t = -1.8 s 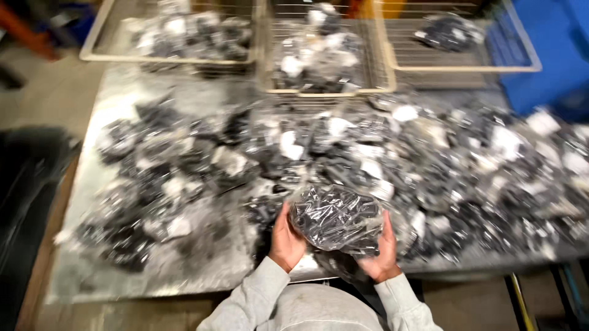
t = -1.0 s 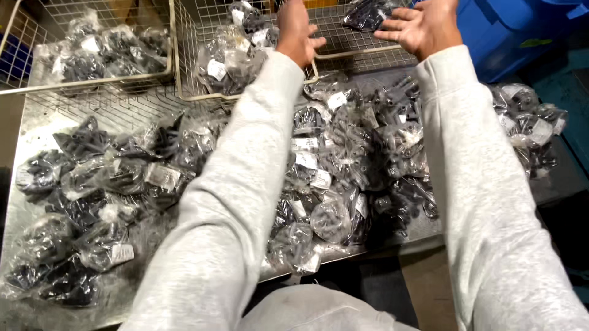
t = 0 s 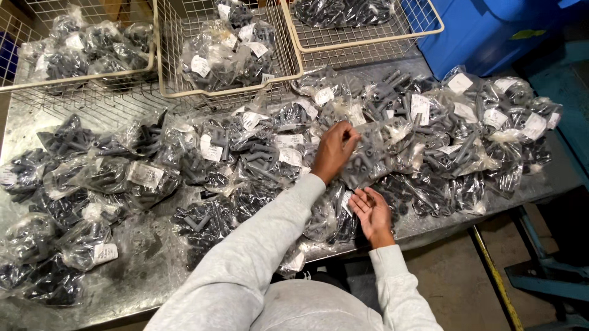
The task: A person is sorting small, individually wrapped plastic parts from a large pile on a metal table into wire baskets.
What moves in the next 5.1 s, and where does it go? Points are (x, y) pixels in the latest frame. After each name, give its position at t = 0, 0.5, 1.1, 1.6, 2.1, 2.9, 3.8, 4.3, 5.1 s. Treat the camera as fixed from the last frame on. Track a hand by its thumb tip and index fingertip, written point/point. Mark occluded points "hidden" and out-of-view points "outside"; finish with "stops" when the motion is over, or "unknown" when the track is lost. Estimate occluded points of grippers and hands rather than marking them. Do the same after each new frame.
labelled bag of gray fittings: (362, 154) (373, 146) (350, 218) (319, 213) (311, 207) (296, 211) (287, 212) (267, 194) (264, 209)
left hand: (357, 139)/(353, 138) (378, 167)/(385, 162) (300, 204)/(327, 200) (305, 211)/(294, 194) (305, 197)/(298, 180) (287, 189)/(290, 188) (271, 183)/(276, 181) (204, 170)/(207, 170) (213, 202)/(223, 196)
right hand: (369, 190)/(366, 188) (394, 179)/(372, 174) (389, 175)/(340, 159) (360, 185)/(324, 178) (318, 200)/(313, 172) (294, 209)/(294, 196) (308, 194)/(293, 181) (301, 198)/(297, 198) (275, 200)/(276, 200)

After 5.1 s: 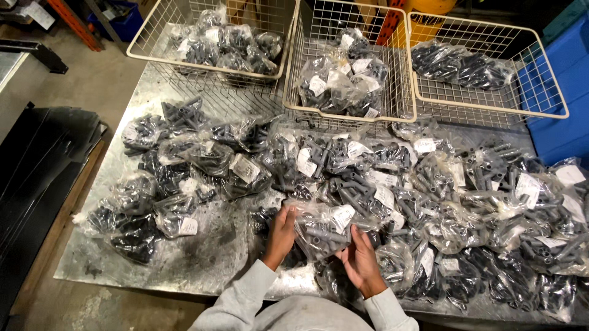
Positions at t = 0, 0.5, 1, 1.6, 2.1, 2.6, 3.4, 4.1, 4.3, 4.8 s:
labelled bag of gray fittings: (324, 229) (394, 30) (361, 53) stops
small bag of gray fittings: (281, 154) (281, 154) (281, 154) (277, 149) (302, 190) (301, 198) (260, 169) (237, 39) stops
small labelled bag of gray elbows: (212, 158) (212, 158) (212, 158) (212, 158) (212, 158) (212, 158) (212, 158) (212, 158) (206, 163) (243, 190)
left hand: (292, 209)/(299, 205) (302, 27)/(310, 30) (318, 179)/(316, 154) (279, 156)/(283, 142) (280, 182)/(282, 168) (271, 193)/(271, 190) (209, 165)/(207, 155) (228, 172)/(219, 152) (226, 170)/(221, 155) (222, 181)/(233, 174)
right hand: (353, 227)/(351, 227) (456, 43)/(436, 54) (362, 198)/(362, 191) (336, 240)/(331, 235) (320, 199)/(319, 204) (320, 190)/(321, 198) (269, 164)/(267, 164) (267, 210)/(269, 201) (270, 221)/(268, 213) (275, 209)/(275, 197)

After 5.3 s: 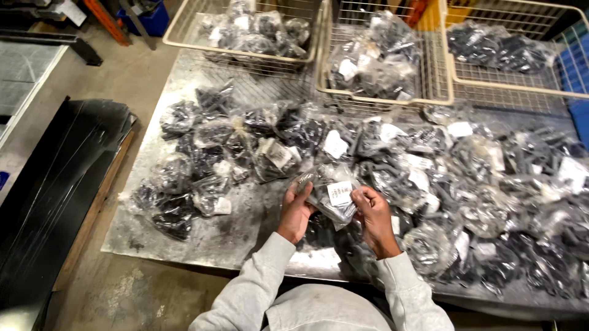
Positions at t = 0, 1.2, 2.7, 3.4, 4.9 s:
small labelled bag of gray elbows: (331, 195) (334, 247) hidden hidden hidden
large bag of black fittings: (319, 228) (319, 228) (319, 217) (313, 223) (490, 147)
gray plastic fitting: (306, 211) (306, 211) (306, 211) (319, 187) hidden
left hand: (311, 183)/(309, 179) (316, 230)/(314, 228) (308, 218)/(289, 190) (309, 219)/(295, 215) (471, 108)/(463, 103)
right hand: (354, 193)/(353, 193) (372, 221)/(354, 235) (353, 198)/(343, 199) (319, 198)/(319, 193) outside/(579, 124)

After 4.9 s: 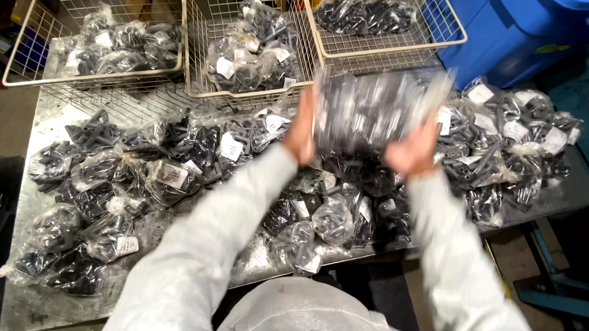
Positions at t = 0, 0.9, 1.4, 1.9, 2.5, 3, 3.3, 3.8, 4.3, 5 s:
large bag of black fittings: (373, 110) (354, 39) stops
labelled bag of gray tees: hidden (294, 169) (275, 172) (262, 185) (240, 222) (233, 218) (229, 215) (234, 204) (173, 36) (173, 36)
gray plastic fitting: hidden hidden hidden hidden hidden hidden hidden hidden (221, 189) (245, 195)
dark gray plastic tee: (214, 189) (214, 189) (214, 189) (214, 189) (214, 189) (214, 189) (214, 189) (214, 189) (214, 189) (222, 201)
left hand: (302, 89)/(310, 82) (287, 174)/(271, 151) (263, 166)/(250, 156) (233, 180)/(221, 166) (196, 179)/(203, 171) (192, 218)/(204, 187) (186, 204)/(196, 192) (204, 183)/(216, 183) (194, 141)/(196, 137) (230, 203)/(223, 202)
right hand: (450, 96)/(411, 77) (324, 185)/(327, 174) (298, 173)/(301, 171) (280, 185)/(271, 176) (247, 216)/(242, 211) (242, 201)/(237, 200) (239, 201)/(237, 196) (239, 186)/(238, 182) (253, 126)/(253, 114) (263, 200)/(265, 192)

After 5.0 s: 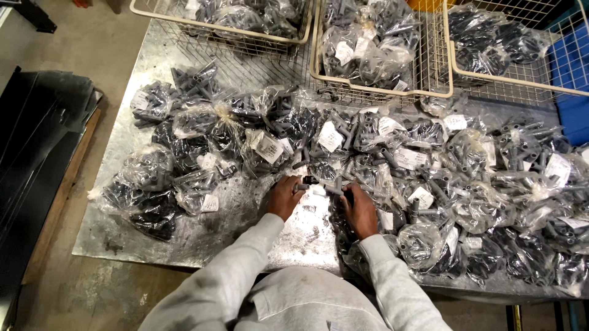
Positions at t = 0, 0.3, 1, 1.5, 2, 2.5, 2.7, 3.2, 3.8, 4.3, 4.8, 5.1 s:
gray plastic fitting: (335, 190) (373, 145) hidden hidden hidden hidden hidden hidden hidden hidden hidden hidden
dark gray plastic tee: (300, 187) (296, 198) (323, 199) (423, 16) hidden hidden hidden hidden hidden hidden hidden hidden
gray plastic elbow: (302, 160) (302, 160) (302, 160) (308, 152) (317, 181) (236, 56) hidden hidden hidden hidden hidden hidden
small black plastic fitting: (310, 180) (310, 180) (310, 180) (310, 180) (310, 180) (310, 180) (310, 180) (317, 180) (354, 220) outside (558, 77) (541, 68)
long labelled bag of black fittings: (359, 219) (359, 219) (359, 219) (359, 219) (359, 219) (359, 219) (359, 219) (359, 219) (359, 219) (366, 211) (368, 213) (373, 217)
left hand: (305, 191)/(299, 187) (304, 196)/(301, 194) (321, 192)/(320, 181) (309, 168)/(313, 154) (307, 181)/(309, 171) (255, 65)/(238, 51) (296, 143)/(295, 132) (317, 190)/(318, 175) (342, 211)/(347, 201) (339, 196)/(347, 183) (351, 210)/(342, 191) (357, 210)/(352, 192)
right hand: (341, 198)/(345, 191) (372, 158)/(380, 159) (331, 205)/(325, 202) (415, 76)/(427, 65) (336, 201)/(338, 186) (330, 210)/(332, 197) (335, 224)/(334, 211) (346, 226)/(344, 217) (361, 218)/(358, 206) outside (409, 203)/(404, 193) (389, 220)/(387, 209)

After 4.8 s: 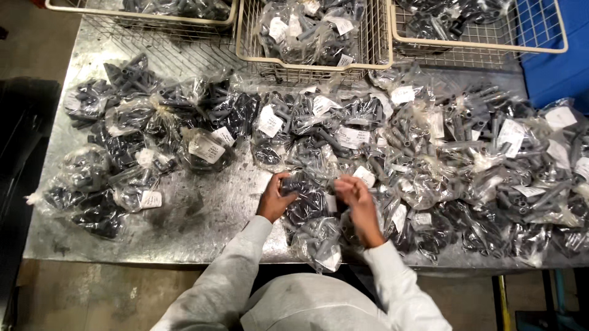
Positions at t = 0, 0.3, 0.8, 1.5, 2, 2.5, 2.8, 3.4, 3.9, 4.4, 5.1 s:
small black plastic fitting: (475, 38) (464, 30) (464, 30) (464, 30) (464, 30) hidden hidden hidden hidden hidden hidden
long labelled bag of black fittings: (306, 199) (304, 202) (301, 171) (302, 168) (306, 184) (364, 198) (492, 62) (500, 37) stops
small round bag of gray fittings: (360, 226) (360, 226) (360, 226) (360, 226) (360, 226) (360, 226) (360, 226) (360, 218) (375, 203) (396, 213) (340, 211)
left hand: (297, 196)/(288, 177) (294, 196)/(289, 178) (272, 173)/(265, 153) (241, 168)/(253, 137) (254, 174)/(284, 158) (303, 170)/(331, 166) (401, 22)/(432, 14) (369, 212)/(359, 195) (380, 206)/(382, 204) (385, 225)/(367, 184) (318, 204)/(322, 195)
right hand: (344, 185)/(343, 175) (333, 203)/(333, 192) (358, 174)/(325, 179) (369, 162)/(340, 147) (373, 193)/(339, 188) (442, 211)/(407, 191) outside/(571, 77) (458, 207)/(449, 209) (394, 227)/(367, 224) (414, 203)/(391, 191) (363, 206)/(354, 198)

